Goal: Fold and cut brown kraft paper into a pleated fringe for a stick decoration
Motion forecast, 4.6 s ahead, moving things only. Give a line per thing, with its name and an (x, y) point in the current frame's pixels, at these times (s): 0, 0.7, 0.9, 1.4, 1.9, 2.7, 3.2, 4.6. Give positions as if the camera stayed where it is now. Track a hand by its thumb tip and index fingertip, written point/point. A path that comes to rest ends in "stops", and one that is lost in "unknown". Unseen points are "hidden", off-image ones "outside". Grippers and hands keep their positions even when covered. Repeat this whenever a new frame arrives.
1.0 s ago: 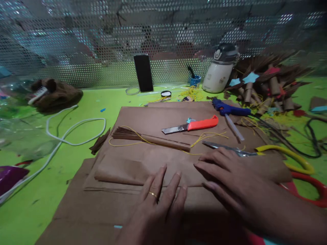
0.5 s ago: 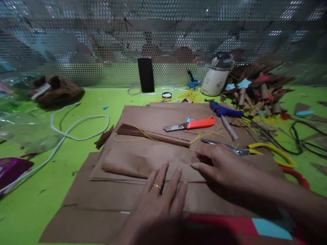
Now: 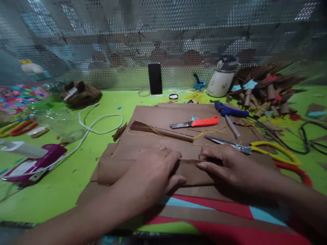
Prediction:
folded brown kraft paper sheet: (186, 170) (188, 158) (187, 158) (183, 155) (186, 156) (187, 160) (188, 161) (186, 171)
left hand: (181, 178)/(177, 165) (177, 154)/(173, 159) (174, 153)/(173, 157) (179, 151)/(173, 153) (179, 151)/(173, 155) (190, 188)/(199, 172) (196, 192)/(193, 172) (192, 224)/(178, 175)
right hand: (199, 164)/(203, 171) (199, 155)/(200, 159) (198, 154)/(199, 159) (201, 170)/(186, 161) (200, 191)/(192, 168) (200, 213)/(200, 170) (257, 211)/(242, 166) (206, 204)/(196, 173)

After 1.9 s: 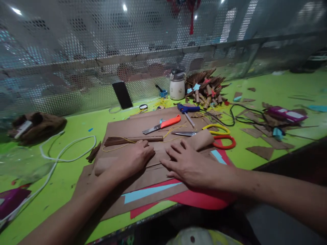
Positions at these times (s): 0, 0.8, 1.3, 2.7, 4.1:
folded brown kraft paper sheet: (157, 154) (157, 157) (158, 157) (160, 167) (159, 158)
left hand: (153, 152)/(149, 158) (164, 177)/(168, 163) (170, 179)/(167, 165) (168, 203)/(154, 172) (156, 165)/(152, 167)
right hand: (169, 176)/(163, 162) (168, 190)/(169, 161) (207, 174)/(197, 148) (181, 187)/(169, 166) (176, 187)/(168, 163)

